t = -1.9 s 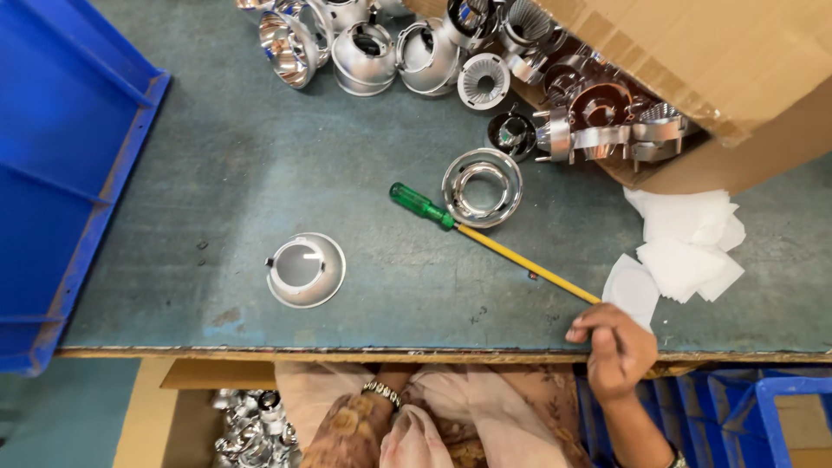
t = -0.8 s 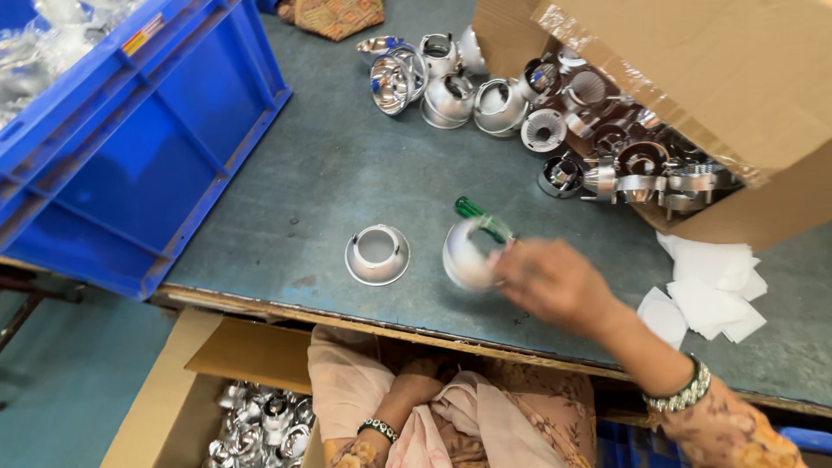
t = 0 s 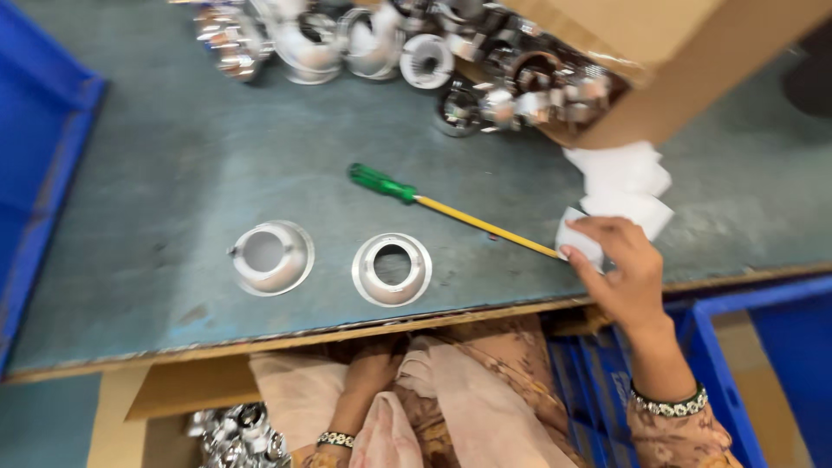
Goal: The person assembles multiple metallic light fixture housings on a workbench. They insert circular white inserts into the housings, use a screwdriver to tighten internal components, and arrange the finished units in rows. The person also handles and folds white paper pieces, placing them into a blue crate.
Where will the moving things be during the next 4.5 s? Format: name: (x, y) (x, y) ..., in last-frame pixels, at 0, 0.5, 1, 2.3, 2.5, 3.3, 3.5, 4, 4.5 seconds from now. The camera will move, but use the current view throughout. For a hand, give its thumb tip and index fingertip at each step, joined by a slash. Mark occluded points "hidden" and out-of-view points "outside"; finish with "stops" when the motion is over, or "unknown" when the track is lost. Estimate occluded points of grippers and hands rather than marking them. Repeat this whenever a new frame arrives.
silver dome housing: (391, 269) (391, 269) (391, 269) (391, 269) (404, 267) (407, 262) (406, 263) (406, 260) (428, 245)
translucent white disc: hidden hidden (588, 238) (411, 257) (397, 258) (399, 259) (398, 258) (399, 254) (419, 245)
left hand: (403, 352)/(399, 334) (404, 350)/(401, 328) (405, 352)/(402, 328) (416, 310)/(384, 261) (412, 299)/(385, 249) (406, 293)/(394, 239) (407, 282)/(389, 233) (408, 281)/(378, 229) (405, 285)/(380, 248)
right hand: (563, 252)/(569, 226) (595, 266)/(583, 221) (590, 258)/(583, 212) (411, 274)/(412, 236) (399, 275)/(407, 236) (420, 295)/(427, 237) (417, 296)/(423, 230) (418, 284)/(418, 227) (443, 249)/(431, 206)

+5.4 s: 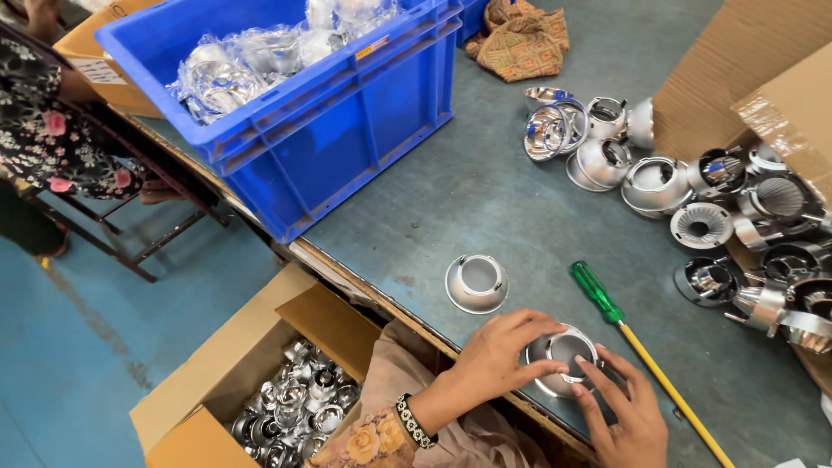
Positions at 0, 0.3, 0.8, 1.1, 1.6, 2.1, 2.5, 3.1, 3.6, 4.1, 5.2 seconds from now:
left hand: (564, 373)/(562, 328) (568, 380)/(580, 329) (574, 381)/(594, 329) (572, 373)/(587, 331) (550, 371)/(567, 321) (553, 371)/(553, 337) (553, 379)/(557, 355) (553, 374)/(554, 329) (552, 369)/(556, 325) (557, 396)/(558, 370) (550, 359)/(543, 326)
right hand: (577, 388)/(582, 360) (576, 387)/(583, 359) (574, 385)/(605, 362) (570, 382)/(603, 355) (564, 384)/(596, 351) (556, 389)/(586, 343) (557, 391)/(586, 343) (558, 390)/(572, 356) (679, 393)/(673, 393) (628, 377)/(624, 376) outside

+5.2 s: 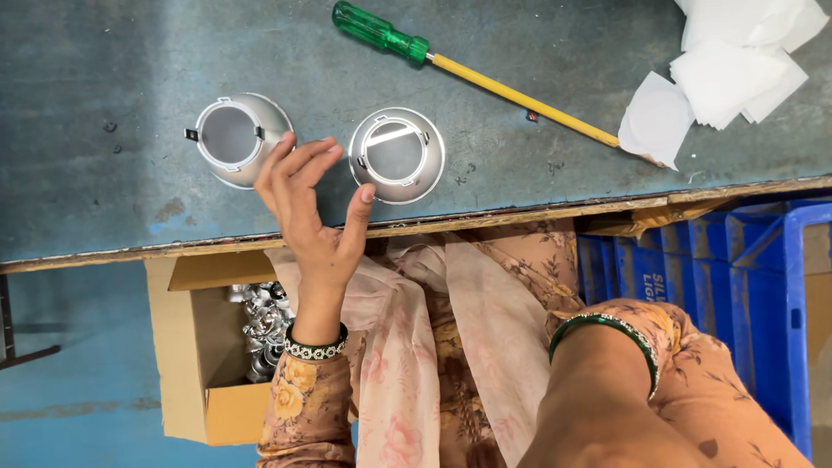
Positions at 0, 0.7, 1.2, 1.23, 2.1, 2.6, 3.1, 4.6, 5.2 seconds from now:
silver dome housing: (397, 155) (397, 155) (397, 155) (397, 155) (401, 157) (401, 163) (394, 166) (455, 157) (455, 161)
chrome and black ribbed reflector: outside outside outside outside (448, 137) (411, 135) (309, 175) (384, 122) (389, 125)
left hand: (373, 182)/(337, 151) (362, 184)/(336, 159) (356, 201)/(297, 152) (365, 205)/(295, 148) (430, 194)/(364, 105) (423, 204)/(359, 112) (430, 205)/(356, 103) (463, 178)/(417, 91) (458, 177)/(425, 106)
right hand: outside (444, 31)/(459, 35) outside outside (488, 175)/(486, 90) (474, 178)/(485, 61) (425, 201)/(406, 97) (462, 195)/(469, 89) (452, 201)/(462, 94)

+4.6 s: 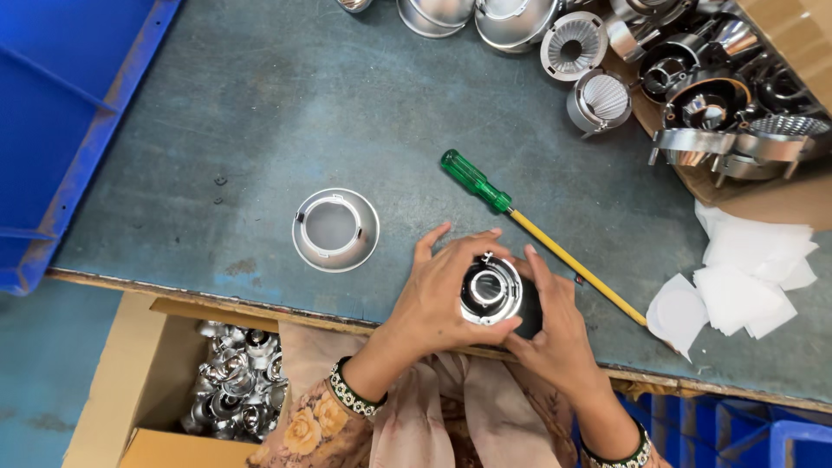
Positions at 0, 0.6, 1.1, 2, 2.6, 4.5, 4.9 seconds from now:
silver dome housing: (507, 299) (508, 302) (477, 292) (474, 287) (471, 292) (266, 384) (253, 404)
green and yellow screwdriver: (536, 233) (536, 233) (533, 232) (601, 348) (564, 348) hidden (580, 281)
chrome and black ribbed reflector: (490, 289) (492, 295) (482, 292) (477, 287) (473, 290) hidden hidden
left hand: (516, 326)/(499, 248) (509, 320)/(499, 258) (512, 320)/(478, 240) (515, 319)/(467, 242) (480, 331)/(471, 230) (262, 396)/(242, 416) (207, 400)/(193, 411)
right hand: (497, 326)/(532, 249) (491, 331)/(529, 254) (587, 285)/(590, 262) (616, 425)/(625, 384) (585, 428)/(582, 385) unknown

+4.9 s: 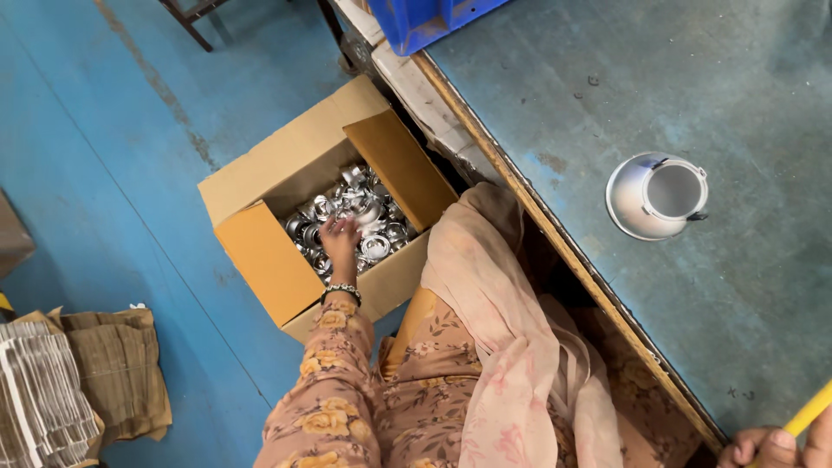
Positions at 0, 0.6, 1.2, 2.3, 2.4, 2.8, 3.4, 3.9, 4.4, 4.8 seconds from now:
silver dome housing with black clips: (655, 195) (655, 195) (794, 327) (783, 322) (783, 322) (783, 322) (776, 354) (807, 381) (799, 368) (794, 364)
green and yellow screwdriver: (809, 411) outside outside outside outside outside outside outside stops
left hand: (352, 212)/(333, 211) (672, 239)/(661, 149) outside outside outside (803, 323)/outside (790, 389)/outside (820, 423)/outside (806, 405)/outside (821, 423)/outside
right hand: (787, 430)/outside (785, 442)/(829, 412) outside outside (826, 460)/outside (810, 449)/outside (769, 392)/(817, 367) (766, 403)/(802, 365) stops

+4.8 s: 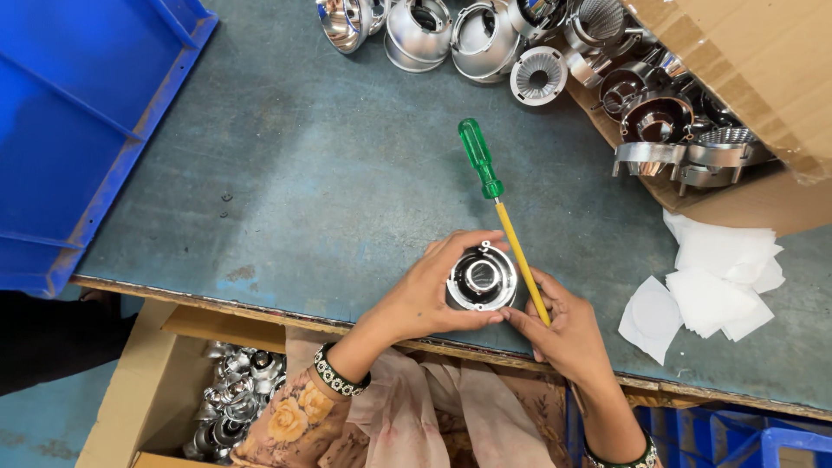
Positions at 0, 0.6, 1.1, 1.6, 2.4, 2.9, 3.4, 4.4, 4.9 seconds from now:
silver dome housing with black clips: (480, 286) (488, 288) (488, 287) (491, 288) (490, 283) (478, 281) (452, 271) (460, 287) (460, 286)
green and yellow screwdriver: (508, 227) (509, 229) (513, 230) (514, 230) (560, 347) (586, 337) (530, 339) (562, 359) (567, 361)
chrome and black ribbed reflector: (482, 278) (488, 281) (487, 280) (491, 278) (493, 280) (482, 281) (453, 265) (459, 284) (458, 283)
left hand: (497, 322)/(499, 235) (499, 325)/(510, 243) (502, 324)/(505, 254) (502, 322)/(506, 255) (521, 315)/(483, 231) (505, 317)/(474, 234) (457, 302)/(450, 215) (495, 329)/(462, 244) (492, 329)/(459, 243)
right hand: (507, 316)/(515, 268) (509, 318)/(516, 270) (510, 319)/(526, 263) (514, 320)/(535, 252) (599, 434)/(601, 398) (596, 422)/(602, 378) (557, 421)/(557, 376) (591, 414)/(602, 376) (578, 422)/(582, 390)

